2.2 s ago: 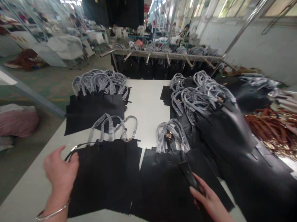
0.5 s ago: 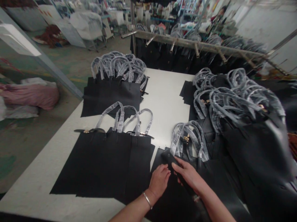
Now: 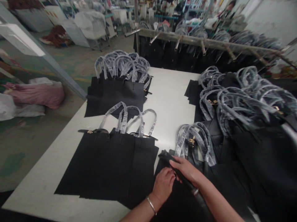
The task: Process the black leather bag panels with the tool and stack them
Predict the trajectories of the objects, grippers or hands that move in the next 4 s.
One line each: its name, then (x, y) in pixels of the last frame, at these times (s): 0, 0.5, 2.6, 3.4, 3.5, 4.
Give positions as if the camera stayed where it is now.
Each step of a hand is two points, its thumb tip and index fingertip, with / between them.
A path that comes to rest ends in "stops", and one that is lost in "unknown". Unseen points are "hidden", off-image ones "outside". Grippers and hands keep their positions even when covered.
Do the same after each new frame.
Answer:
black handheld tool with hose: (176, 169) (207, 185) (248, 215) (229, 204) (229, 206) outside
left hand: (172, 176)/(176, 177) (174, 164)/(172, 158) (176, 163)/(174, 155) (189, 148)/(193, 146) (192, 147)/(195, 148) (191, 149)/(191, 152)
right hand: (168, 158)/(166, 159) (203, 175)/(202, 167) (241, 193)/(237, 196) (235, 207)/(229, 195) (234, 211)/(228, 198) outside/(212, 214)

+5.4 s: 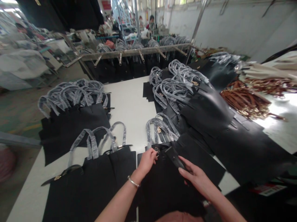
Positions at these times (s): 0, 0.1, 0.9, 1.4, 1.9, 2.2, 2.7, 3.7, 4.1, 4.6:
black handheld tool with hose: (178, 163) (177, 164) (184, 169) (178, 174) (178, 166) (174, 167) (192, 162) (219, 205) (216, 190) (216, 179)
black leather bag panel with wrapped handle: (165, 182) (165, 182) (165, 182) (165, 182) (165, 182) (165, 182) (169, 180) (167, 175) stops
left hand: (156, 153)/(157, 157) (157, 155)/(158, 158) (161, 162)/(166, 162) (167, 168)/(166, 163) (166, 167)/(166, 163) (167, 168)/(166, 165) (151, 164)/(149, 158) (138, 162)/(135, 162) stops
right hand: (179, 168)/(178, 157) (178, 168)/(176, 158) (178, 161)/(178, 155) (179, 173)/(177, 166) (178, 167)/(178, 159) (175, 167)/(175, 159) (191, 162)/(192, 155) (216, 206)/(213, 196) (210, 182)/(211, 188) (211, 175)/(212, 169)

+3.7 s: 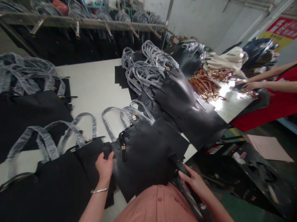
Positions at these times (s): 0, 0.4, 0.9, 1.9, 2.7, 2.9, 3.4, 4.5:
black handheld tool with hose: (182, 169) (180, 159) (181, 150) (175, 153) (163, 153) (165, 143) (177, 146) (151, 149)
black leather bag panel with wrapped handle: (143, 157) (143, 156) (144, 155) (143, 163) stops
left hand: (112, 152)/(109, 152) (112, 153)/(112, 150) (111, 153)/(109, 151) (153, 155)/(155, 148) (152, 155)/(152, 154) (152, 155)/(152, 152) (153, 155)/(154, 149) (151, 162)/(152, 155)
right hand: (179, 170)/(179, 163) (176, 154)/(177, 158) (177, 148)/(179, 144) (174, 156)/(174, 148) (160, 154)/(160, 148) (162, 142)/(165, 136) (172, 143)/(173, 142) (147, 147)/(147, 142)

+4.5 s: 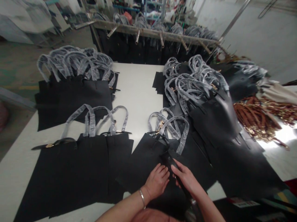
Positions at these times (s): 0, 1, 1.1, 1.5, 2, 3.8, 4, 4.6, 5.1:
black handheld tool with hose: (174, 167) (160, 163) (161, 164) (157, 158) (164, 168) hidden hidden (169, 164) (168, 161)
black leather bag panel with wrapped handle: (153, 176) (153, 176) (153, 176) (153, 176) (151, 170) (100, 181) (92, 181) (88, 174) (88, 174)
left hand: (169, 180)/(171, 174) (168, 181)/(170, 175) (168, 181)/(170, 175) (167, 180)/(170, 174) (169, 139)/(167, 137) (74, 154)/(71, 151) (71, 150)/(62, 146) (157, 172)/(163, 170) (159, 177)/(163, 173)
right hand: (171, 163)/(170, 157) (157, 162)/(158, 154) (157, 163)/(158, 155) (157, 163)/(157, 151) (167, 179)/(166, 161) unknown

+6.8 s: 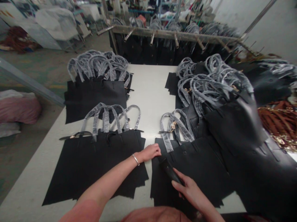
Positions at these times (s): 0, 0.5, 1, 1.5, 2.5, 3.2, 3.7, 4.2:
black handheld tool with hose: (173, 176) (167, 167) (169, 160) (205, 158) (213, 179) (212, 170) (211, 170) (211, 173)
black leather bag panel with wrapped handle: (186, 177) (186, 177) (186, 177) (186, 177) (174, 174) (172, 167) stops
left hand: (161, 153)/(159, 155) (165, 182)/(169, 180) (171, 182)/(176, 179) (191, 187)/(195, 178) (168, 170)/(171, 169) (174, 166)/(181, 160) stops
right hand: (173, 180)/(172, 169) (167, 170)/(167, 161) (170, 169)/(171, 155) (203, 156)/(202, 152) (210, 177)/(207, 168) (206, 156)/(204, 158) (208, 159)/(207, 163) (210, 161)/(208, 165)

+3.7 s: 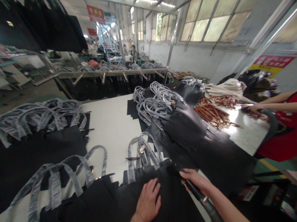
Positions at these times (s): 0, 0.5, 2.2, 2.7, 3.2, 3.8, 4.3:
black handheld tool with hose: (184, 179) (185, 182) hidden hidden hidden (162, 211) (166, 193)
black leather bag panel with wrapped handle: (157, 199) (157, 199) hidden hidden (154, 210) outside outside

